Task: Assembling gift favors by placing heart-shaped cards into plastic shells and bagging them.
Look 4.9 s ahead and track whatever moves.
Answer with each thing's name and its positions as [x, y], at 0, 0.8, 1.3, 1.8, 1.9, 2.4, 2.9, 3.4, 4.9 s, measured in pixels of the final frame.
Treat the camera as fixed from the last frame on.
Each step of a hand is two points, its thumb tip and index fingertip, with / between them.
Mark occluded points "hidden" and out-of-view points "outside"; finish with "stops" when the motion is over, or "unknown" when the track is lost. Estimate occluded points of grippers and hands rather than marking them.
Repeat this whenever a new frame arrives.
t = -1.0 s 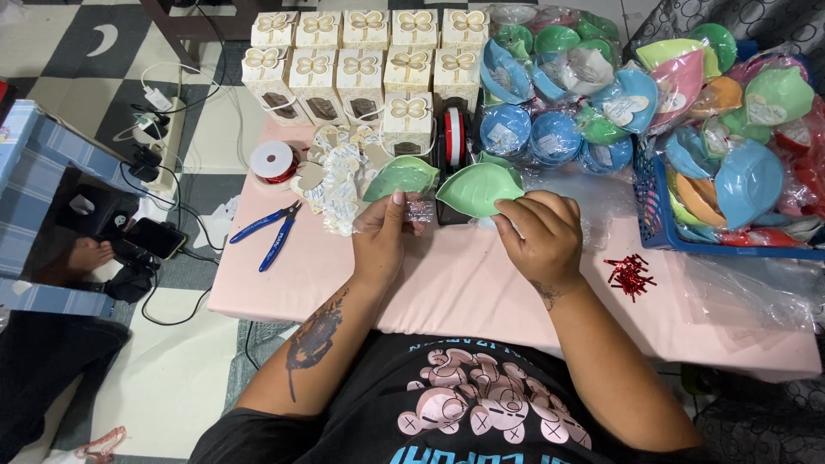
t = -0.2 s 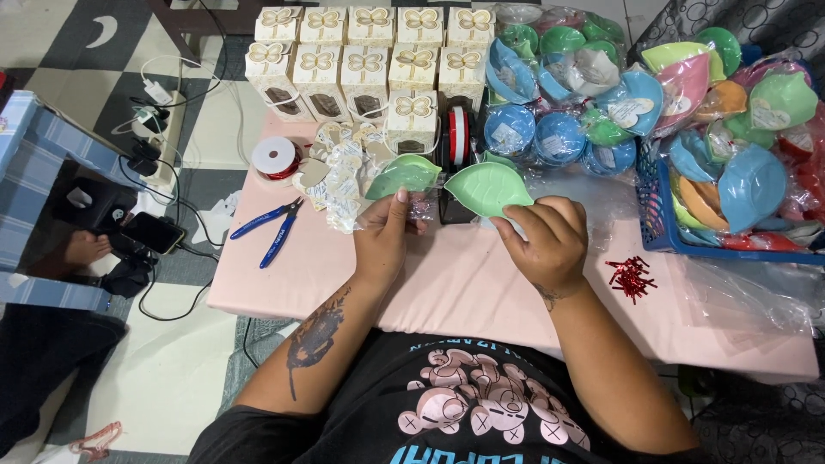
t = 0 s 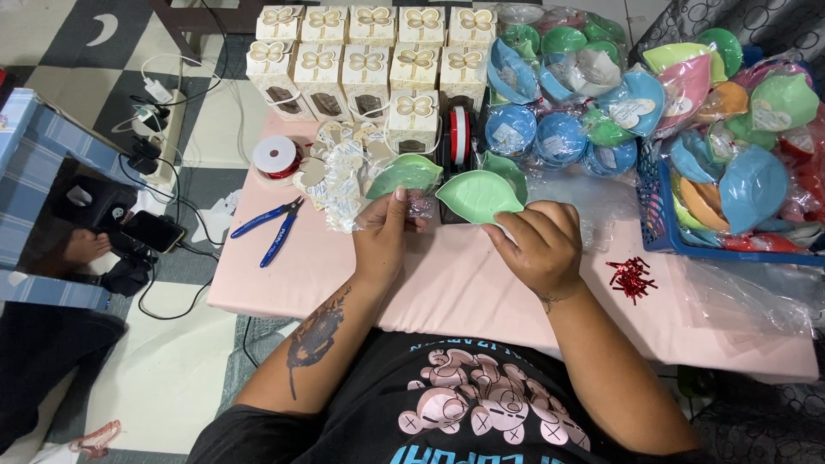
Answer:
green leaf-shaped plastic dish: [478, 196] [467, 206] [444, 213] [442, 215] [442, 216] [476, 217] [469, 215] [467, 225] [471, 231]
small clear plastic bag: [385, 193] [389, 192] [418, 205] [435, 212] [438, 213] [455, 212] [460, 214] [460, 223] [467, 233]
left hand: [399, 191]/[418, 194] [407, 194]/[422, 192] [443, 208]/[445, 212] [462, 218]/[460, 229] [462, 221]/[458, 230] [444, 225]/[451, 187] [459, 224]/[457, 195] [467, 236]/[466, 212] [445, 222]/[461, 211]
right hand: [488, 220]/[498, 216] [478, 229]/[486, 225] [475, 232]/[476, 224] [487, 224]/[484, 214] [478, 233]/[483, 213] [515, 201]/[512, 197] [496, 217]/[507, 196] [494, 220]/[501, 205] [511, 210]/[517, 208]

